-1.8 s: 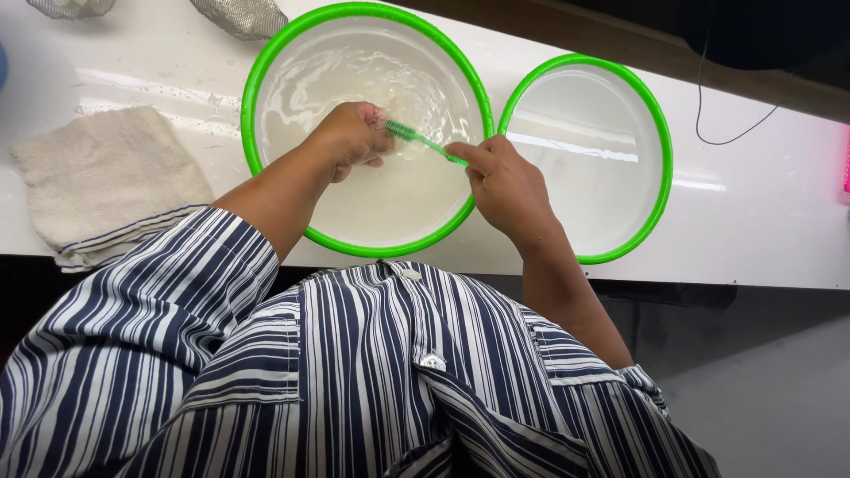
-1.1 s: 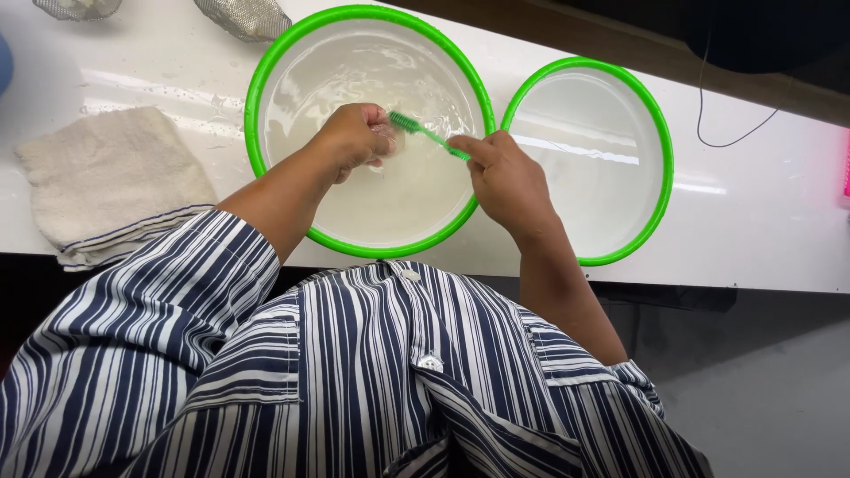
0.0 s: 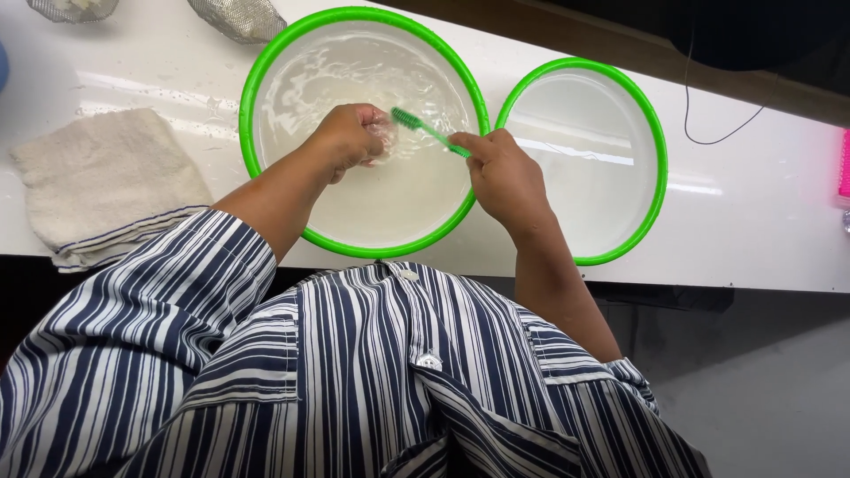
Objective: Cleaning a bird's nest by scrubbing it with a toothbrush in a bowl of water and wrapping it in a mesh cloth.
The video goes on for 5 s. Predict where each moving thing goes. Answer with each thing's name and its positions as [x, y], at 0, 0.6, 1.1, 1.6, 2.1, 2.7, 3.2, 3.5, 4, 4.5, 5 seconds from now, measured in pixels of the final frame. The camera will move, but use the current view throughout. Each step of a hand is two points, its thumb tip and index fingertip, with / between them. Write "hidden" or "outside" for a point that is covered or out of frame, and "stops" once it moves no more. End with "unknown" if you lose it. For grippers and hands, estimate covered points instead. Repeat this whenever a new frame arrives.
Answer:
green toothbrush: [440, 137] [434, 145] [435, 132] [436, 133] [444, 119] [431, 144] [447, 121] [437, 131] [438, 136] [447, 129] [422, 135]
translucent white bird's nest: [384, 133] [380, 129] [382, 127] [377, 124] [380, 120] [376, 117] [380, 120] stops
left hand: [380, 147]/[390, 125] [382, 146]/[391, 123] [380, 143]/[387, 125] [377, 141]/[384, 128] [374, 144]/[384, 120] [376, 127]/[383, 104] [378, 130]/[379, 107] [375, 132]/[385, 109] [377, 135]/[383, 116] [376, 130]/[386, 110] [387, 131]/[391, 112]

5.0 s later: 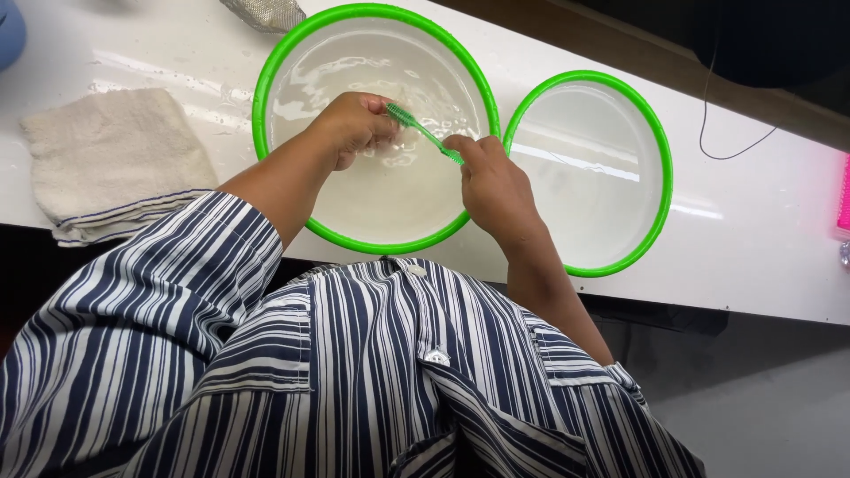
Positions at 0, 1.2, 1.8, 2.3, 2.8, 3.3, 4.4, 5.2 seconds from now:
green toothbrush: [433, 138] [480, 79] [471, 109] [467, 116] [643, 175] [579, 193] [574, 186] [617, 165]
translucent white bird's nest: [389, 126] [392, 117] [438, 125] [419, 133] [561, 164] [556, 173] [535, 169] [540, 164]
left hand: [398, 132]/[403, 114] [396, 113]/[396, 98] [468, 94]/[459, 53] [413, 120]/[420, 93] [543, 156]/[562, 144] [536, 179]/[552, 150] [543, 171]/[538, 145] [538, 171]/[544, 145]
right hand: [477, 161]/[456, 138] [460, 131]/[471, 93] [452, 96]/[424, 77] [433, 117]/[438, 73] [625, 211]/[633, 177] [605, 229]/[590, 201] [605, 217]/[589, 190] [631, 204]/[620, 175]

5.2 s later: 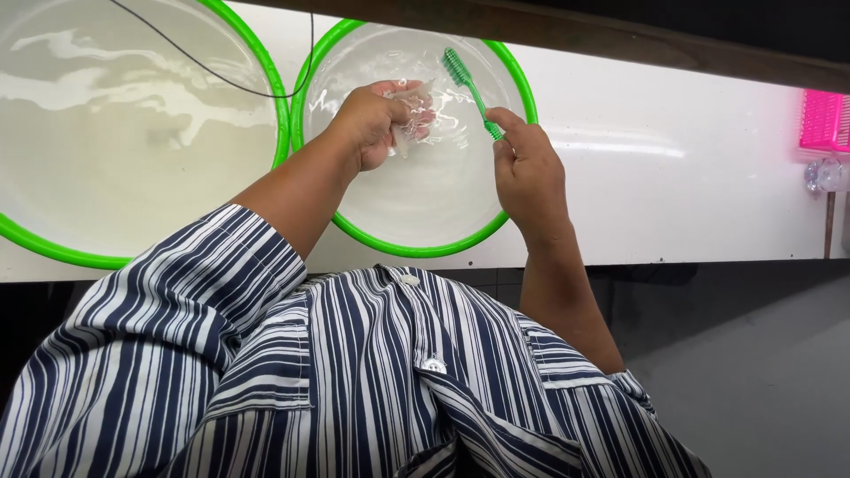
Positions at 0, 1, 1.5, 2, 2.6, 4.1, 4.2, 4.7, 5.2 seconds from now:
green toothbrush: [481, 106] [434, 131] [459, 103] [508, 109] [432, 146] [455, 116] [451, 123] [412, 149] [416, 139]
translucent white bird's nest: [413, 113] [412, 113] [408, 114] [404, 117] [408, 106] [401, 104] stops
left hand: [409, 122]/[416, 90] [411, 121]/[414, 90] [407, 120]/[414, 89] [396, 106]/[400, 96] [391, 136]/[410, 81] [385, 82]/[411, 77] [386, 83]/[411, 77] [380, 84]/[403, 78] [385, 85]/[400, 76]
right hand: [502, 149]/[487, 118] [473, 157]/[450, 132] [485, 147]/[466, 117] [519, 160]/[515, 121] [466, 190]/[447, 161] [481, 170]/[465, 131] [479, 175]/[461, 138] [450, 186]/[429, 159] [455, 180]/[433, 153]

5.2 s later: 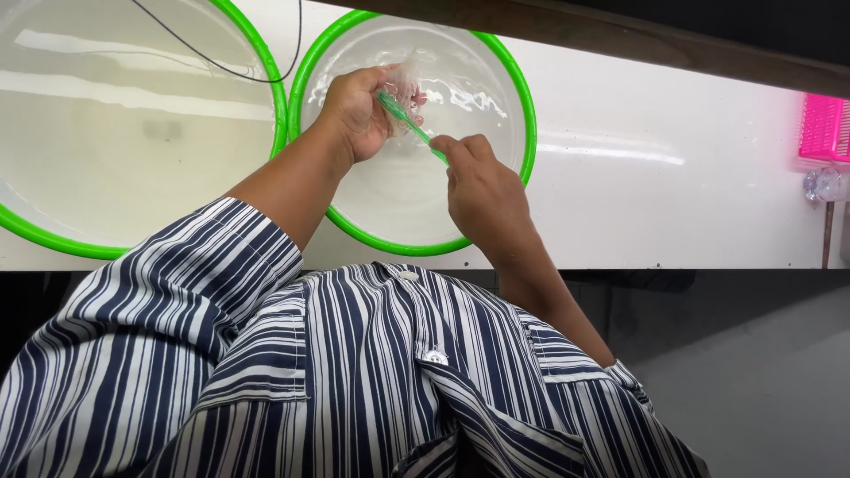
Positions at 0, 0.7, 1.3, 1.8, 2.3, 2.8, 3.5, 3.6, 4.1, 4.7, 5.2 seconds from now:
green toothbrush: [418, 133] [463, 106] [443, 116] [429, 121] [481, 98] [445, 121] [430, 127] [446, 114] [452, 98] [489, 100] [431, 141]
translucent white bird's nest: [402, 93] [409, 97] [410, 103] [415, 104] [405, 109] [407, 113] [406, 120] [403, 108] [402, 100] [401, 107] [403, 108]
left hand: [388, 77]/[403, 69] [395, 100]/[410, 69] [399, 116]/[413, 73] [402, 116]/[418, 78] [407, 108]/[405, 73] [404, 114]/[415, 78] [405, 115]/[410, 79] [406, 113]/[412, 79] [402, 94]/[408, 81] [390, 124]/[402, 77] [394, 122]/[410, 80]
right hand: [457, 175]/[436, 148] [492, 158]/[475, 125] [470, 157]/[449, 130] [465, 160]/[443, 129] [502, 150]/[487, 113] [470, 167]/[452, 136] [464, 159]/[450, 130] [472, 154]/[459, 124] [474, 152]/[459, 119] [512, 165]/[504, 128] [469, 173]/[451, 146]

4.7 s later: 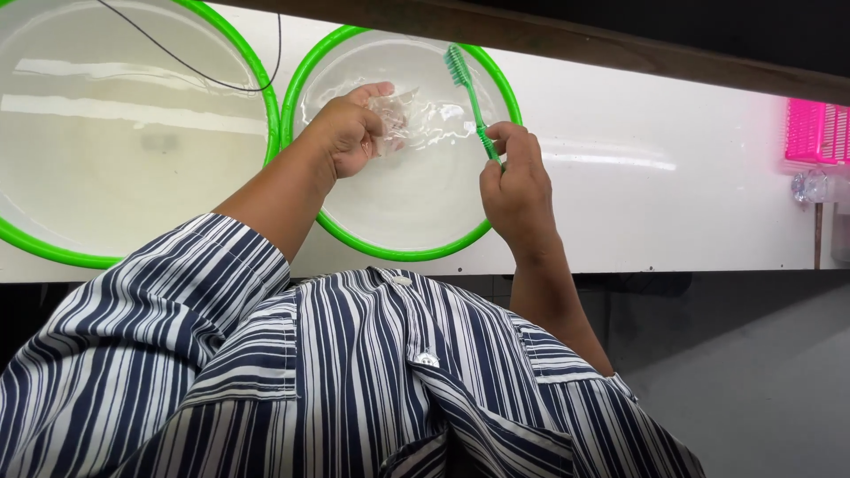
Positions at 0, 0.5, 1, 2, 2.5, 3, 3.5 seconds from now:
green toothbrush: [475, 109] [421, 149] [438, 128] [425, 133] [450, 112] [416, 150] [418, 145]
right hand: [499, 170]/[490, 135] [458, 180]/[440, 154] [466, 168]/[450, 143] [462, 169]/[444, 142] [476, 162]/[461, 130] [455, 176]/[436, 150] [451, 179]/[430, 153]

